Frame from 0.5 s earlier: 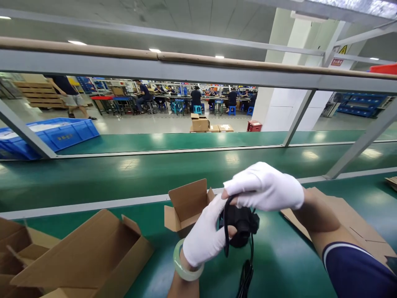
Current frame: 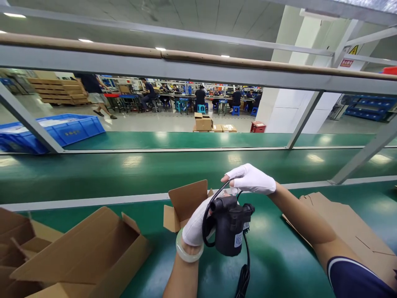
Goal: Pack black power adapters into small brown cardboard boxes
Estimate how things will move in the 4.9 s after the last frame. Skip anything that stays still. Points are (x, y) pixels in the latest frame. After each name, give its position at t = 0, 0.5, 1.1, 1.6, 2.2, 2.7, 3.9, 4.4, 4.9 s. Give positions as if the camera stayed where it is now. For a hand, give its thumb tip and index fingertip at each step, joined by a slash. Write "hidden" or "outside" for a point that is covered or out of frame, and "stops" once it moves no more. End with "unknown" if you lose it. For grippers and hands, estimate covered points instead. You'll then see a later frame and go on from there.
black pump with corded power adapter: (230, 225) (222, 217) (190, 209) (191, 218) (220, 218) (223, 172) (164, 197) (164, 190) (194, 209)
small brown cardboard box: (186, 207) (186, 207) (192, 214) (191, 211) (195, 204) stops
left hand: (215, 203)/(226, 197) (205, 194)/(220, 188) (194, 245)/(196, 229) (192, 243)/(194, 228) (239, 225)/(240, 221) (234, 180)/(224, 160) (172, 199)/(160, 191) (172, 196)/(160, 185) (194, 214)/(191, 195)
right hand: (228, 187)/(220, 183) (239, 198)/(217, 192) (190, 210)/(183, 199) (192, 223)/(194, 220) (259, 284)/(245, 281) (291, 200)/(280, 200) (171, 235)/(173, 224) (183, 230)/(181, 228) (205, 200)/(205, 198)

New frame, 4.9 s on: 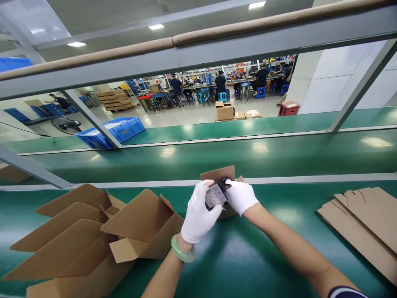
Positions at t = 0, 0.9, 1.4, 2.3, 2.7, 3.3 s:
black pump with corded power adapter: (216, 195) (215, 187) (212, 191) (216, 198) (220, 209) hidden
small brown cardboard box: (222, 195) (226, 198) (217, 198) (217, 197) (219, 203) (220, 207)
left hand: (216, 201)/(212, 183) (219, 190)/(209, 174) (213, 198)/(212, 181) (191, 194)/(191, 187) (210, 195)/(208, 193) (218, 221)/(210, 201)
right hand: (227, 188)/(227, 186) (236, 181)/(239, 185) (228, 202)/(225, 198) (224, 188)/(223, 178) (229, 191)/(227, 187) (234, 219)/(225, 197)

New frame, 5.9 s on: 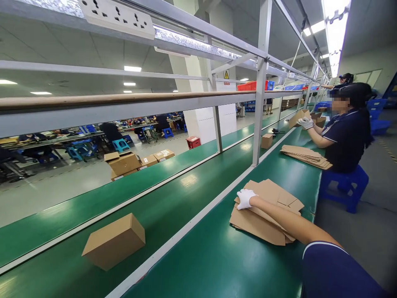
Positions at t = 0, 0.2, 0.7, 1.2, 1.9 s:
small brown cardboard box: (267, 209) (265, 214) outside outside outside
right hand: (236, 203)/(238, 195) (235, 202)/(236, 195) (195, 272)/(174, 247) outside outside

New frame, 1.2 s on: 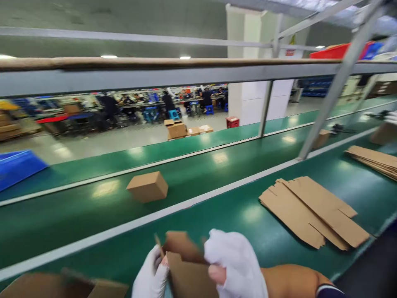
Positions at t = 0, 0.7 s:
small brown cardboard box: (186, 269) (202, 286)
right hand: (198, 267)/(192, 264) outside/(218, 285)

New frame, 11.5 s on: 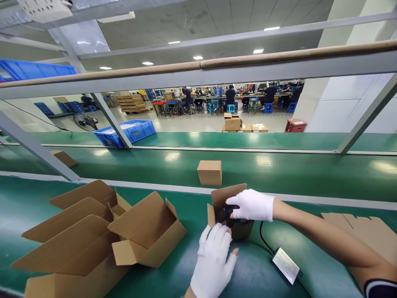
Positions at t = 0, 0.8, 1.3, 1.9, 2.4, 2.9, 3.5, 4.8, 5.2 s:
small brown cardboard box: (231, 214) (231, 213) (231, 213) (232, 218) (238, 220) (245, 227) (245, 227) hidden (252, 198)
black pump with corded power adapter: (231, 215) (258, 235) (294, 263) (169, 234) (185, 190) (215, 186) (230, 184) (236, 195) (236, 196)
left hand: (233, 247)/(234, 234) (286, 293)/(293, 259) outside/(316, 270) (183, 255)/(162, 197) (215, 202)/(182, 169) unknown
right hand: (232, 215)/(231, 211) (303, 253)/(309, 258) outside (260, 212)/(247, 211) (274, 216)/(261, 206) (281, 222)/(262, 203) (246, 196)/(243, 193) unknown

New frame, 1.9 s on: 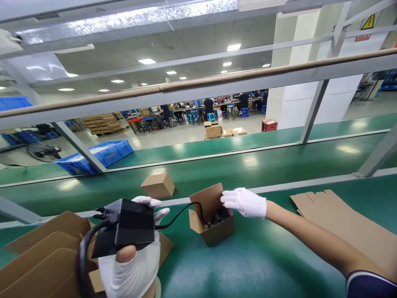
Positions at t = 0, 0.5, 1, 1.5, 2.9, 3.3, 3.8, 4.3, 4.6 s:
small brown cardboard box: (212, 217) (212, 215) (209, 217) (209, 217) hidden (229, 195) stops
black pump with corded power adapter: (127, 228) (142, 194) (180, 188) (200, 185) (210, 194) (211, 196) (224, 181) (222, 173) (211, 158)
left hand: (136, 237)/(123, 203) (170, 198)/(140, 178) unknown
right hand: (235, 205)/(224, 207) (240, 204)/(230, 199) (231, 204)/(214, 192) (218, 194)/(216, 191) unknown

